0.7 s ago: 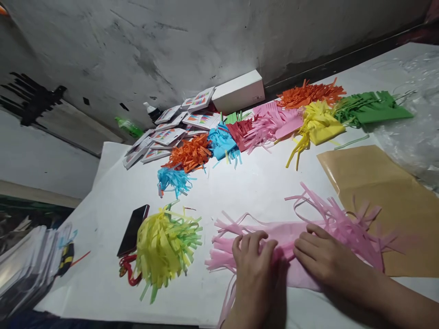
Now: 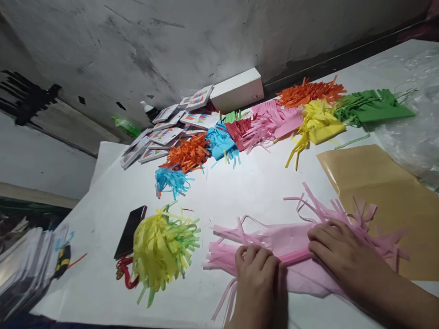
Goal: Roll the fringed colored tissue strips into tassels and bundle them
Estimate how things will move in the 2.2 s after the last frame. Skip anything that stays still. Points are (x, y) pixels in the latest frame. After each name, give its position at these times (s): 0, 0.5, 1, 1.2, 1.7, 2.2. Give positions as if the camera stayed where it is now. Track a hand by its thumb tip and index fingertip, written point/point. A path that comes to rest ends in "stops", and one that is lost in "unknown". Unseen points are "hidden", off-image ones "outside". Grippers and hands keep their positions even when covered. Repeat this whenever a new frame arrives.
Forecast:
pink fringed tissue tassel: (294, 258) (291, 257) (296, 257) (299, 256) (304, 260) (305, 255)
left hand: (277, 260)/(282, 268) (282, 254)/(284, 261) (282, 254)/(287, 260) (286, 257)/(291, 261) (296, 259)/(296, 264) (286, 253)/(291, 259)
right hand: (324, 248)/(315, 258) (303, 252)/(307, 268) (317, 257)/(310, 265) (322, 257)/(313, 265) (329, 259)/(315, 266) (326, 247)/(317, 254)

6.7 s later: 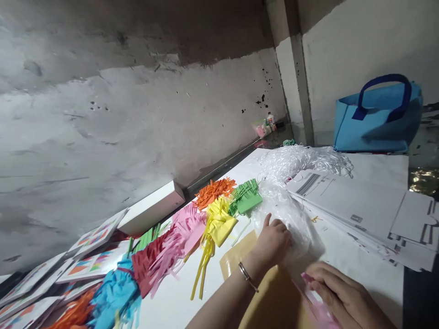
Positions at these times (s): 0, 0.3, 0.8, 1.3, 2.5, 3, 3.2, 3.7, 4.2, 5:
pink fringed tissue tassel: hidden (328, 295) (327, 294) (328, 295) outside outside outside outside outside outside
left hand: (292, 240)/(293, 243) (282, 252)/(283, 258) (284, 227)/(283, 225) (289, 218)/(285, 221) unknown

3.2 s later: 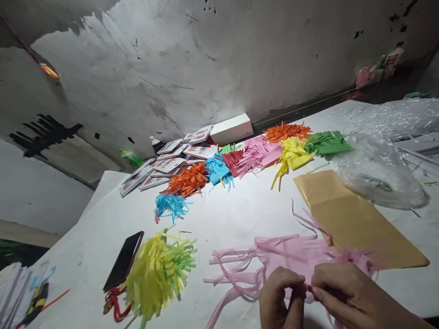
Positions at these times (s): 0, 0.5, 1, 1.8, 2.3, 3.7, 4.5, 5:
pink fringed tissue tassel: (309, 288) (308, 288) (310, 287) (311, 290) (312, 293) (312, 289) (120, 287) (120, 287)
pink fringed tissue tassel: (295, 256) (295, 256) (295, 256) (295, 256) (295, 256) (295, 256) (295, 256) (299, 270)
left hand: (301, 291)/(303, 283) (303, 288)/(302, 281) (306, 289)/(306, 278) (304, 282)/(309, 282) (308, 284)/(310, 282) (308, 296)/(300, 278) (175, 232)/(173, 223) (287, 297)/(281, 270)
right hand: (309, 288)/(328, 312) (310, 285)/(326, 309) (315, 283)/(324, 305) (319, 281)/(322, 301) (325, 287)/(321, 303) (322, 294)/(322, 304) unknown

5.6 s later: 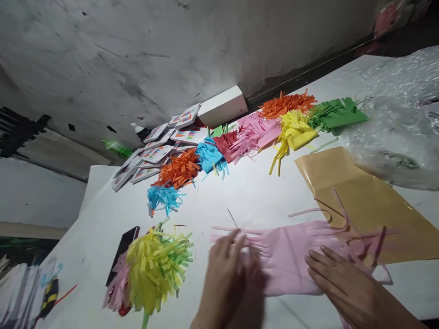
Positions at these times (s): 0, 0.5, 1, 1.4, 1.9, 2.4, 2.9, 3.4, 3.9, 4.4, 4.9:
pink fringed tissue tassel: (292, 260) (299, 265) (300, 267) (303, 265) (303, 261) (284, 262) (295, 271) (297, 263) (296, 269) (301, 274) (295, 274)
left hand: (250, 253)/(246, 236) (290, 293)/(299, 291) (284, 296)/(292, 291) (270, 277)/(278, 278) (266, 258)/(268, 267) (254, 251)/(260, 245) (276, 279)/(284, 278) (266, 257)/(269, 268) (275, 267)/(284, 272) (270, 272)/(277, 283) (275, 269)/(282, 275)
right hand: (335, 284)/(308, 272) (328, 285)/(303, 273) (346, 295)/(310, 280) (326, 264)/(312, 262) (331, 244)/(317, 225) (308, 270)/(284, 258) (314, 275)/(294, 266) (319, 247)/(312, 250) (300, 269)/(290, 273) (318, 255)/(313, 265) (309, 266)/(296, 278)

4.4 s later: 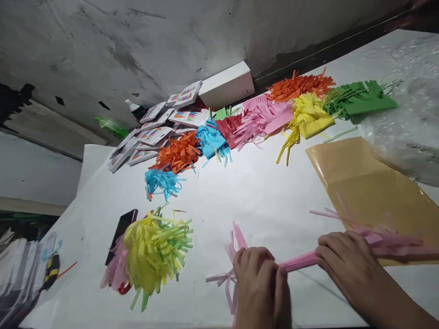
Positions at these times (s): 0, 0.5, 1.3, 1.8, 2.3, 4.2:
pink fringed tissue tassel: (298, 262) (293, 263) (304, 268) (297, 262) (327, 293) hidden
left hand: (274, 265)/(281, 275) (280, 261)/(287, 268) (281, 263)/(289, 273) (292, 264)/(298, 275) (343, 314)/(329, 308) (418, 125)/(422, 129)
right hand: (327, 251)/(320, 260) (318, 262)/(303, 273) (337, 263)/(324, 268) (321, 266)/(305, 269) (355, 300)/(347, 311) unknown

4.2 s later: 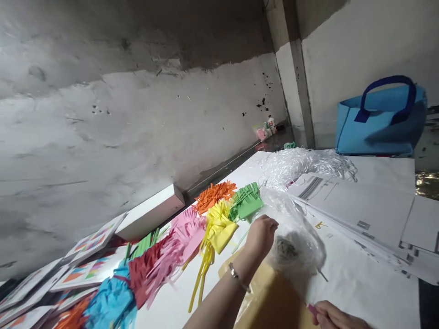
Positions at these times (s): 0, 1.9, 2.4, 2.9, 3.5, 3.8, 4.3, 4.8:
dark red fringed tissue stack: (145, 271) (145, 271) (145, 271) (145, 271) (148, 275) outside outside outside

